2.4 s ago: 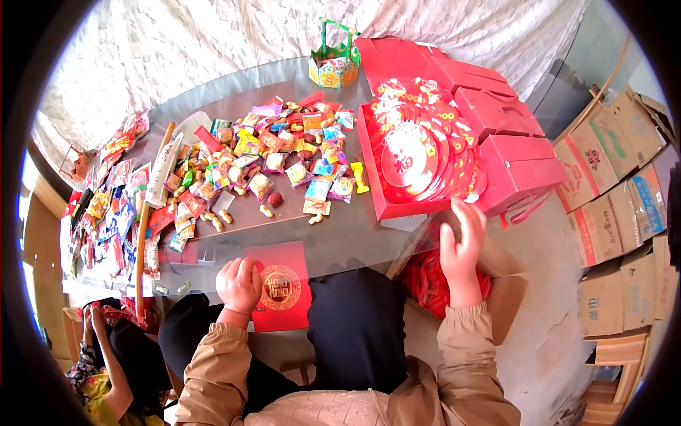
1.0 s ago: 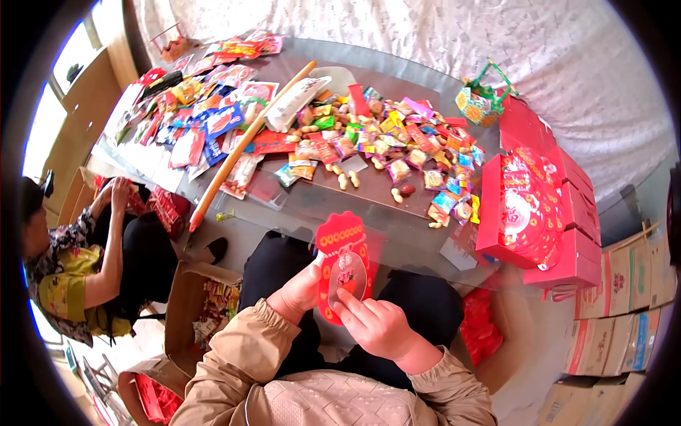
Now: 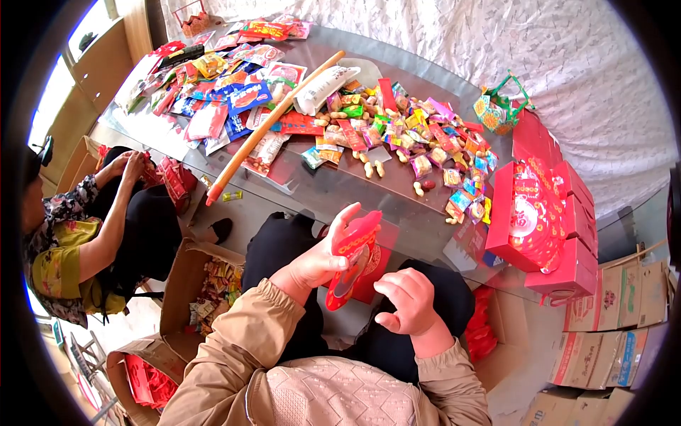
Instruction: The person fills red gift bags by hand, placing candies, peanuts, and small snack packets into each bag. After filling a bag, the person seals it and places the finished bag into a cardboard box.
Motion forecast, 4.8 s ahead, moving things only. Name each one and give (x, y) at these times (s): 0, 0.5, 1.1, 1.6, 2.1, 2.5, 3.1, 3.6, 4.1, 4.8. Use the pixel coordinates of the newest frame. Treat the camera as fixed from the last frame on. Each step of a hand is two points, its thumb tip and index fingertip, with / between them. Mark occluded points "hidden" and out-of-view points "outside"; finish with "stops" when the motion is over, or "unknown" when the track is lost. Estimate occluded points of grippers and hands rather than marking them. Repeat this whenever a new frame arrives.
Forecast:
red gift bag with clear window: (353, 261) (360, 254) (371, 277) (382, 250) (373, 246) (371, 252) (372, 251) (381, 238) (384, 231) (385, 231)
left hand: (347, 262)/(361, 205) (361, 273)/(372, 212) (371, 311)/(390, 241) (326, 244)/(339, 202) (333, 226)/(335, 226) (343, 234)/(340, 234) (339, 228)/(338, 221) (331, 222)/(323, 224) (333, 222)/(327, 222) (344, 227)/(342, 223)
right hand: (372, 320)/(380, 285) (383, 311)/(394, 273) (363, 307)/(375, 283) (407, 272)/(400, 258) (407, 264)/(398, 255) (397, 265)/(391, 260) (406, 257)/(396, 257) (424, 250)/(409, 244) (429, 252)/(416, 240) (434, 265)/(415, 246)

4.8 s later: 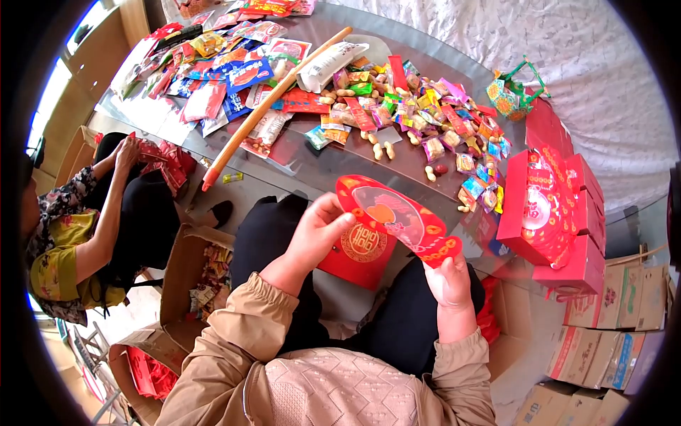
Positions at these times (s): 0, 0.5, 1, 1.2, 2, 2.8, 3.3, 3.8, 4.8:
red gift bag with clear window: (396, 219) (394, 229) (399, 228) (392, 257) (382, 274) (386, 260) (388, 258) (388, 260) (374, 254)
left hand: (351, 215)/(349, 210) (377, 239)/(383, 223) (374, 227)/(382, 221) (328, 201)/(359, 211) (372, 309)/(392, 246) (381, 281)/(394, 239) (382, 281)/(395, 235) (382, 284)/(399, 238) (369, 279)/(387, 230)
right hand: (449, 261)/(429, 238) (457, 259)/(434, 235) (460, 250)/(434, 230) (446, 263)/(426, 246) (373, 315)/(391, 292) (447, 241)/(453, 219) (449, 219)/(457, 200) (436, 209)/(436, 192) (371, 160)/(380, 149)

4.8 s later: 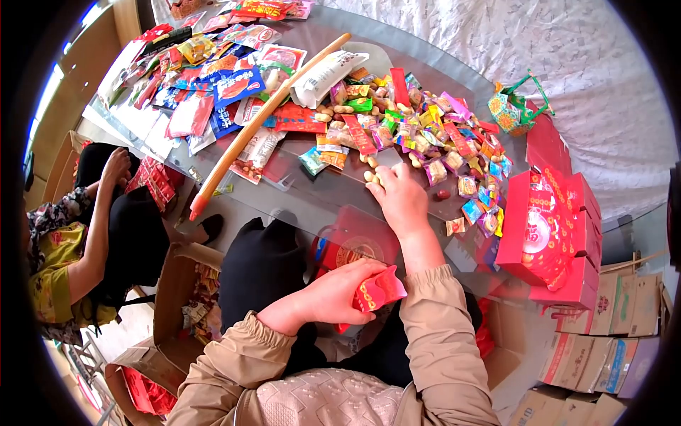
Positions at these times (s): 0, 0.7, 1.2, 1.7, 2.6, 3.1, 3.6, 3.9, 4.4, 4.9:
red gift bag with clear window: (375, 292) (370, 292) (371, 294) (371, 292) (375, 286) (380, 287) (378, 291) (375, 293) (380, 228) (408, 188)
handful of peanuts: (372, 176) (402, 240) (396, 262) (393, 276) hidden hidden hidden hidden hidden hidden
small orange snack packet: (455, 226) (455, 226) (455, 226) (455, 226) (455, 226) (449, 228) (405, 277) hidden hidden hidden
left hand: (369, 317)/(388, 266) (370, 328)/(388, 267) (368, 328)/(387, 270) (373, 326)/(390, 272) (372, 317)/(390, 272) (377, 319)/(393, 274) (375, 320)/(394, 277) (376, 317)/(394, 276) (344, 228)/(360, 214) (368, 172)/(382, 177)
right hand: (370, 187)/(381, 175) (406, 250)/(394, 242) (397, 276)/(386, 265) (395, 284)/(393, 275) (408, 264)/(404, 250) (451, 237)/(455, 224) (415, 280)/(415, 270) (417, 263)/(415, 256) (427, 237)/(429, 238) (453, 218)/(454, 218)

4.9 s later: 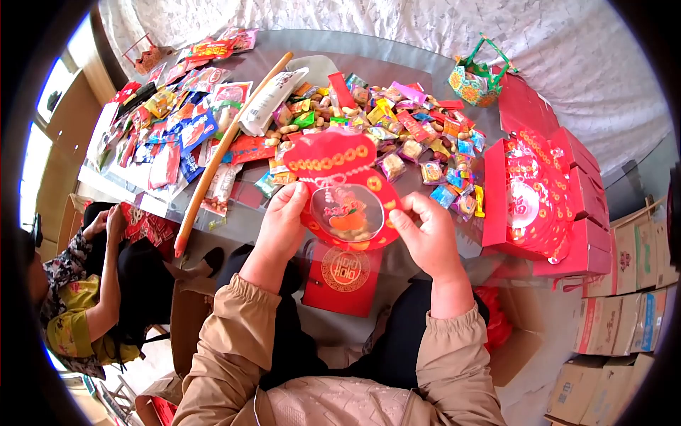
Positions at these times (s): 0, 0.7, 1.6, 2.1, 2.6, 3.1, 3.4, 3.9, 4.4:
red gift bag with clear window: (340, 192) (360, 246) (340, 257) (340, 252) (332, 228) (338, 231) (336, 242) (339, 206) (353, 188)
purple-edged wrapped snack: (392, 165) (392, 165) (392, 165) (392, 165) (387, 170) (375, 196) hidden hidden hidden
left hand: (302, 186)/(317, 187) (343, 216)/(349, 228) (340, 236)/(379, 227) (339, 242)/(367, 217) (328, 214)/(362, 200) (331, 221)/(365, 209) (338, 228)/(369, 220) (288, 175)/(351, 186) (319, 185)/(330, 170)
right hand: (391, 212)/(396, 212) (417, 217)/(389, 211) (346, 223)/(377, 226) (405, 175)/(403, 179) (390, 171)/(399, 151) (385, 197)/(379, 189) (368, 219)/(361, 214) (384, 187)/(381, 178) (391, 199)/(387, 188)

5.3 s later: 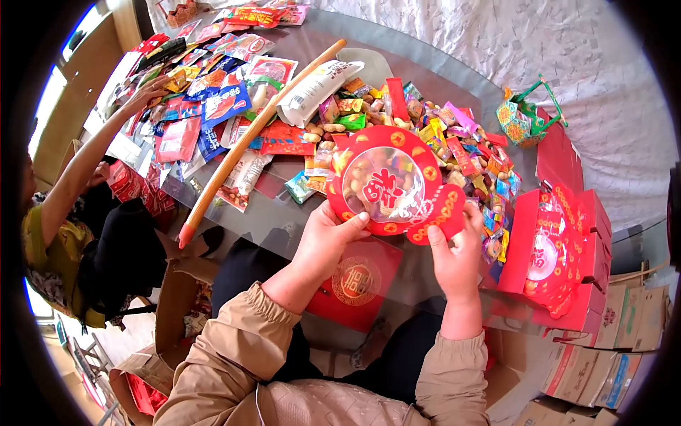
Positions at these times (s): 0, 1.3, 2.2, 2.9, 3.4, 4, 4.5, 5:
red gift bag with clear window: (394, 185) (372, 189) (387, 191) (402, 197) (405, 194) (401, 243) (360, 330) (375, 315)
left hand: (365, 215)/(366, 201) (340, 196)/(354, 184) (372, 208)/(383, 193) (375, 203)/(391, 197) (367, 203)/(393, 196) (354, 208)/(353, 217) (369, 256)/(379, 284) (373, 299)/(375, 294)
right hand: (429, 227)/(436, 216) (385, 256)/(381, 232) (373, 267)/(379, 227) (379, 264)/(391, 233) (410, 255)/(408, 232) (421, 283)/(426, 251) (395, 356)/(371, 310) (398, 343)/(389, 316)

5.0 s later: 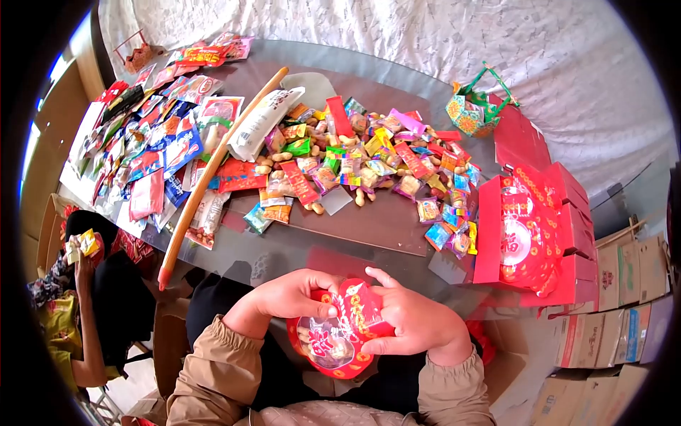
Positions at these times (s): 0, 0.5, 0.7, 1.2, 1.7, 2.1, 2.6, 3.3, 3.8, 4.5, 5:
red gift bag with clear window: (340, 328) (341, 321) (334, 338) (334, 328) (333, 314) (330, 301) (322, 300) (301, 269) (325, 282) (332, 285) (355, 230)
purple and yellow wrapped candy: hidden hidden hidden hidden hidden hidden hidden (354, 168) (357, 235) hidden hidden
left hand: (337, 313)/(338, 309) (332, 328)/(357, 304) (318, 354)/(369, 316) (326, 349)/(374, 310) (330, 323)/(366, 283) (327, 307)/(363, 281) (317, 308)/(357, 272) (292, 266)/(341, 247) (317, 273)/(360, 259) (320, 248)/(361, 261) (333, 240)/(341, 222)
right hand: (365, 351)/(353, 327) (367, 330)/(373, 326) (362, 351)/(369, 347) (361, 338)/(365, 330) (361, 313)/(365, 302) (380, 259)/(374, 256) (353, 240)/(349, 225) (364, 185)/(360, 164) (382, 234)/(360, 233) (363, 263)/(363, 257) (412, 203)/(397, 196)

